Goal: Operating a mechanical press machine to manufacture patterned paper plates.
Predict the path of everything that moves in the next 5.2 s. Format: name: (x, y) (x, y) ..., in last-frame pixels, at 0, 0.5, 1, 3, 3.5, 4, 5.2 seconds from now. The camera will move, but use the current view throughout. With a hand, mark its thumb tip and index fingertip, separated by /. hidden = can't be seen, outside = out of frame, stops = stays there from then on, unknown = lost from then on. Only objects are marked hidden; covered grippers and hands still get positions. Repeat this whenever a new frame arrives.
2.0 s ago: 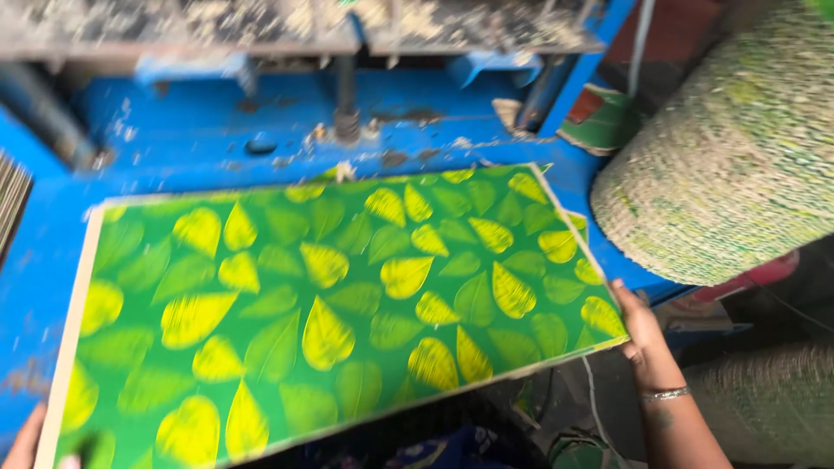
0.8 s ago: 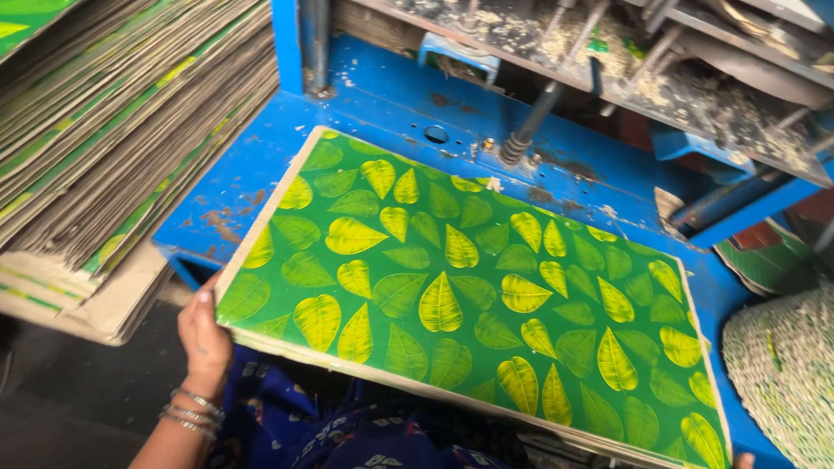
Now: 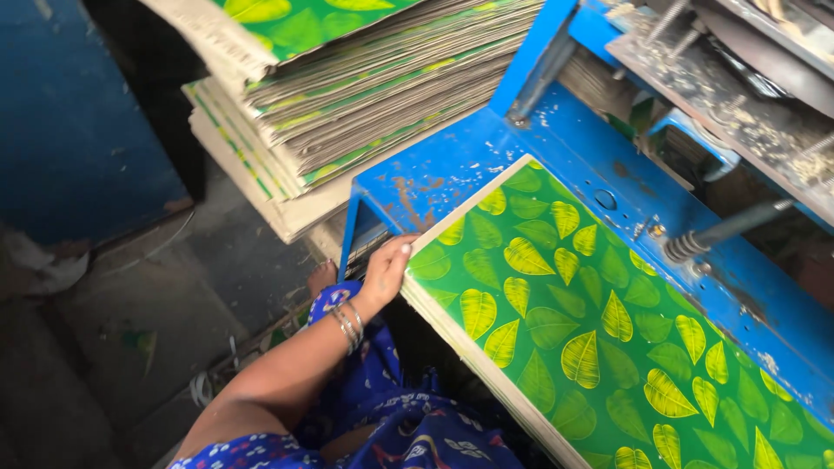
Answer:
left hand: (406, 246)/(418, 240) (408, 248)/(418, 238) (429, 250)/(428, 219) unknown

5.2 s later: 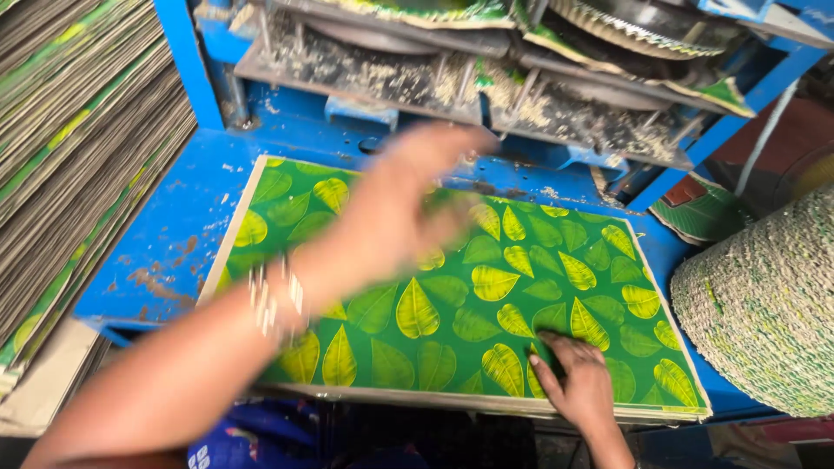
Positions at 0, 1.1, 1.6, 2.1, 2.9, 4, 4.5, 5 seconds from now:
green leaf-print paper plate: hidden hidden hidden hidden (555, 303) (698, 263) outside hidden
green leaf-print paper plate: (639, 33) (659, 8) (660, 45) (692, 235) (604, 308) (731, 247) outside hidden
green paper trimming scraps: (521, 39) (521, 39) (521, 39) (521, 39) (520, 92) (211, 177) hidden hidden
right hand: (535, 358)/(548, 338) (712, 62)/(694, 64) (723, 95)/(713, 91) (736, 361)/(730, 341) (614, 402)/(621, 381) (823, 369)/outside outside outside

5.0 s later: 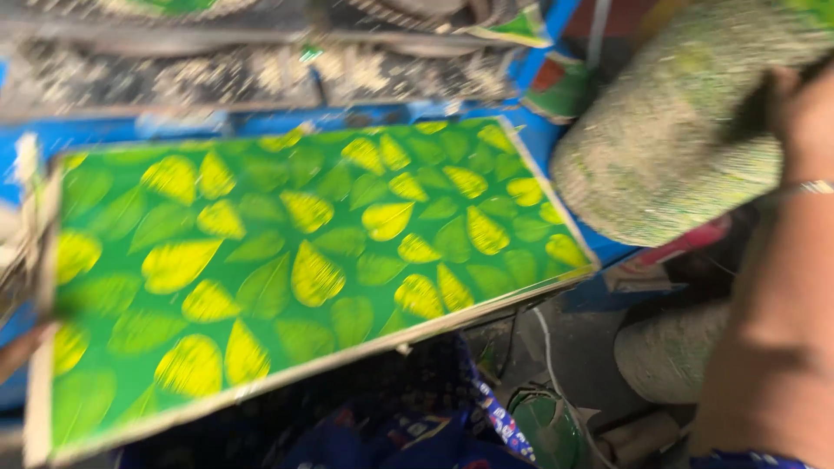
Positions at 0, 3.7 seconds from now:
right hand: (782, 78)/(809, 76) (588, 51)/(587, 40)

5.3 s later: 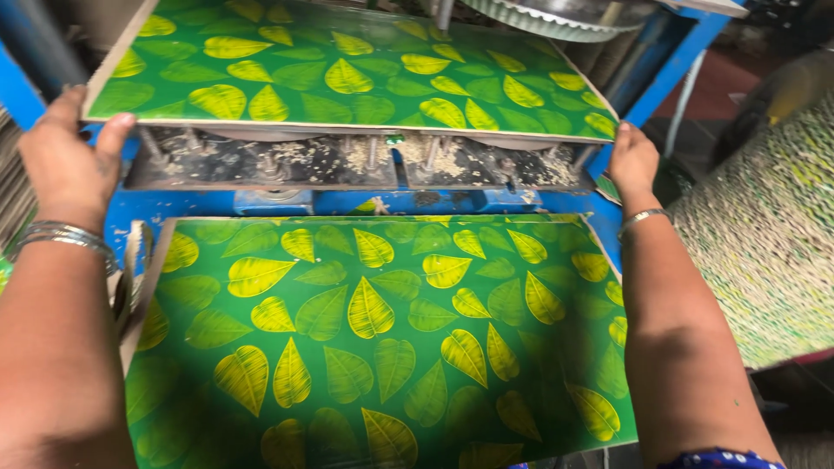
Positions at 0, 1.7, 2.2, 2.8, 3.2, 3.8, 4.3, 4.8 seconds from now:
green leaf-print sheet: (352, 76) (371, 52) (368, 27) hidden hidden hidden hidden hidden
green paper trimming scraps: (130, 274) (130, 274) (130, 274) (130, 274) (130, 274) (103, 273) (93, 145) (299, 166)
right hand: (628, 122)/(624, 122) (643, 98)/(630, 93) (671, 66)/(653, 64) (626, 76)/(662, 57) (518, 296)/(519, 257) (524, 310)/(528, 275) (514, 323)/(521, 285) (513, 324)/(520, 286)

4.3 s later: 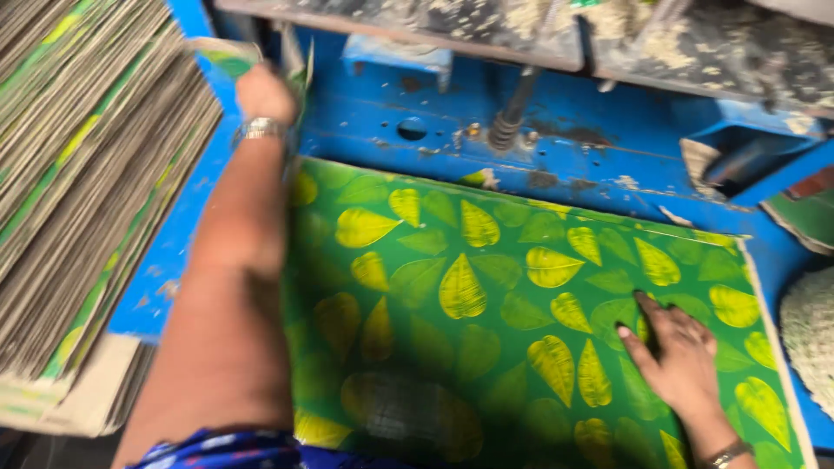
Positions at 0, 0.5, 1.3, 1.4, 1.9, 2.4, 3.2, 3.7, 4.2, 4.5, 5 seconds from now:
green leaf-print sheet: hidden hidden hidden hidden hidden (489, 333) (437, 311) (485, 294) (508, 307) (539, 349) (539, 349)
green paper trimming scraps: (254, 65) (428, 115) (401, 130) (401, 130) (380, 107) (406, 142) stops
left hand: (284, 83)/(280, 81) (416, 137)/(415, 110) (293, 267)/(321, 239) (296, 237)/(325, 218) (382, 163)/(375, 133) (382, 255)/(367, 208) unknown
right hand: (624, 333)/(643, 294) (623, 334)/(642, 295) (624, 324)/(641, 285) (624, 327)/(640, 288) (617, 324)/(635, 285) (618, 328)/(634, 285) outside outside outside (831, 378)/outside (502, 291)/(504, 253)

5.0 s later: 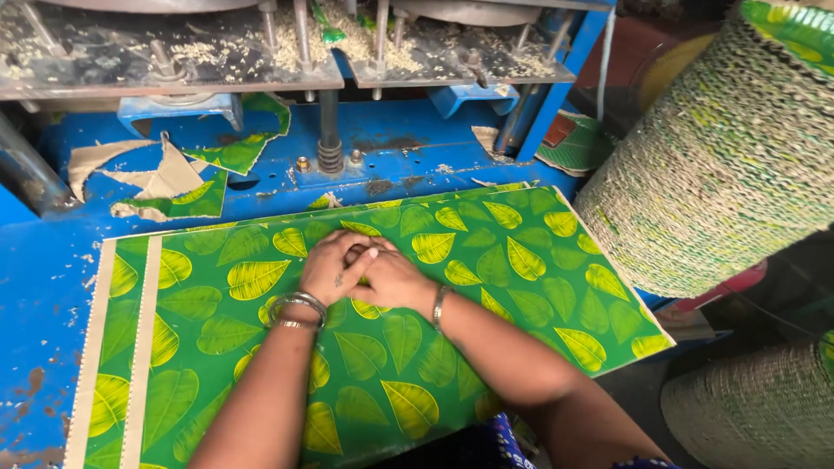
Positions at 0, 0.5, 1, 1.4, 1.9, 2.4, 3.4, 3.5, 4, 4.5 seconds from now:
green leaf-print paper plate: hidden hidden hidden hidden outside outside (417, 231) (458, 265) (451, 286) (460, 315)
green leaf-print paper plate: hidden hidden hidden (478, 0) (478, 0) (468, 6) (484, 285) (463, 276) (463, 299) (475, 324)
green paper trimming scraps: hidden hidden (350, 86) (350, 86) (350, 86) (350, 86) (350, 86) (350, 86) (350, 86) (374, 116)
left hand: (375, 253)/(370, 242) (373, 252)/(368, 241) (376, 250)/(374, 239) (351, 200)/(337, 182) (162, 3)/outside outside/(164, 3) (416, 355)/(416, 334) (485, 386)/(494, 344) (488, 365)/(484, 321) (413, 168)/(401, 155)
right hand: (350, 291)/(341, 259) (353, 291)/(345, 258) (355, 292)/(346, 262) (342, 287)/(340, 257) (462, 94)/(453, 96) (546, 22)/(536, 26) (573, 305)/(563, 303) (561, 307)/(547, 304) (526, 365)/(532, 342) (538, 397)/(538, 374)

